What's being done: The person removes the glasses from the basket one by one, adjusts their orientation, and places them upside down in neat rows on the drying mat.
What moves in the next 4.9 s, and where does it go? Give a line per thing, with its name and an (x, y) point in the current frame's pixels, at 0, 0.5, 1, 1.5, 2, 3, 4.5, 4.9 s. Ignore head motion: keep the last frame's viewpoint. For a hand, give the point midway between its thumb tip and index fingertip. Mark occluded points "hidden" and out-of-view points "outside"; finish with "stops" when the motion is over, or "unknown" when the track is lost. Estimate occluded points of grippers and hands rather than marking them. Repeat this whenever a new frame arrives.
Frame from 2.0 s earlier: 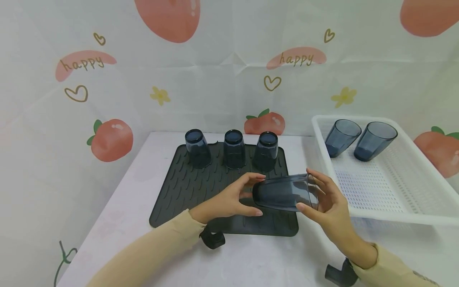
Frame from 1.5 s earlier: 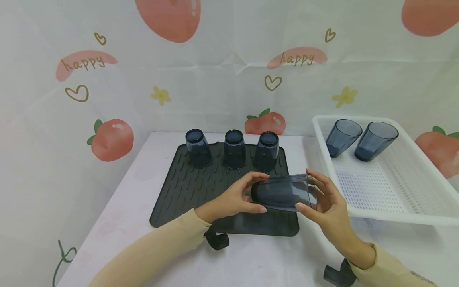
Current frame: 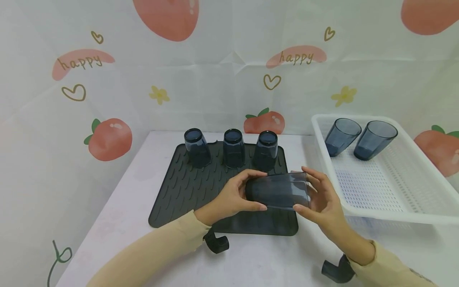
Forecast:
blue translucent drinking glass: (278, 191) (277, 192) (276, 193) (272, 190) (264, 188) (248, 182) (200, 175) (191, 173)
left hand: (264, 192) (263, 193) (259, 190) (257, 186) (252, 182) (238, 174) (189, 166) (180, 165)
right hand: (297, 188) (297, 192) (297, 195) (291, 195) (289, 198) (288, 211) (285, 216) (286, 215)

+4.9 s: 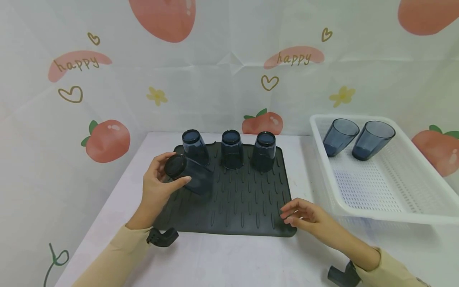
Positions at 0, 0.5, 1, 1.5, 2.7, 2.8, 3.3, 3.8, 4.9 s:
blue translucent drinking glass: (189, 175) (180, 176) (180, 182) (180, 185) stops

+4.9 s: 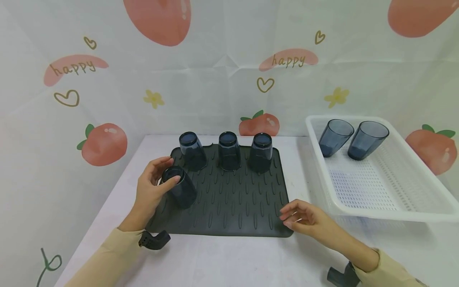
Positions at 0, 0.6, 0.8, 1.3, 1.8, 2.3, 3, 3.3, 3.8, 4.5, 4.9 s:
left hand: (169, 168) (168, 154) (181, 155) (220, 186) (246, 219) (250, 242) stops
right hand: (283, 219) (282, 219) (282, 219) (282, 219) (282, 219) (281, 217) (300, 187) (319, 157) (353, 102) (373, 99) (374, 106)

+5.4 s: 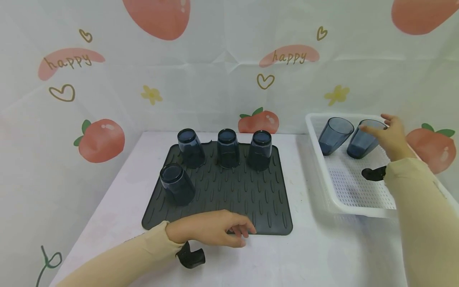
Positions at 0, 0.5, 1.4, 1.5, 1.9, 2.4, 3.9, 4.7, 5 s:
blue translucent drinking glass: (366, 139) (366, 139) (366, 138) (366, 138) (365, 140) (364, 149) (380, 134) (364, 132) (351, 137)
right hand: (373, 118) (372, 123) (372, 125) (372, 125) (369, 127) (368, 136) (393, 122) (381, 122) (369, 127)

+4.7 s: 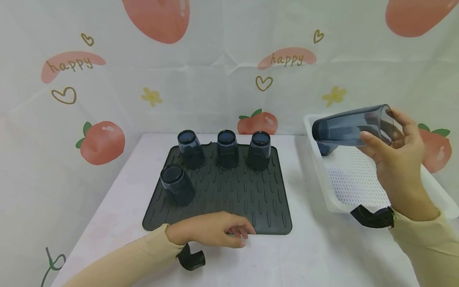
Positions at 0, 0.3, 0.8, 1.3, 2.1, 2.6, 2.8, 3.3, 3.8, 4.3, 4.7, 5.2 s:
blue translucent drinking glass: (354, 128) (343, 132) (325, 145) (306, 163) (291, 186) (289, 190) (288, 190) (287, 190) (286, 189) (284, 188) (281, 190) (277, 190)
left hand: (247, 243) (247, 243) (248, 243) (247, 242) (246, 228) (247, 197) (252, 193) (262, 194) (267, 194) (268, 193) (266, 194) (257, 191)
right hand: (376, 121) (364, 127) (345, 142) (324, 158) (304, 182) (302, 186) (302, 187) (302, 185) (301, 184) (301, 182) (299, 186) (294, 191)

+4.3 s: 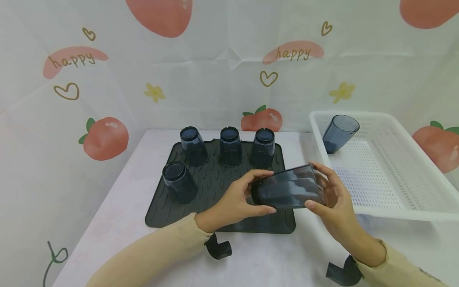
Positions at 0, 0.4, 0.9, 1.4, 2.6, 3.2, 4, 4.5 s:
blue translucent drinking glass: (288, 188) (285, 190) (280, 190) (273, 194) (256, 187) (247, 188) (229, 181) (227, 187)
left hand: (272, 193) (269, 194) (260, 190) (256, 190) (249, 178) (243, 179) (228, 172) (227, 178)
right hand: (306, 182) (304, 186) (298, 191) (287, 200) (276, 231) (276, 233) (279, 227) (279, 229)

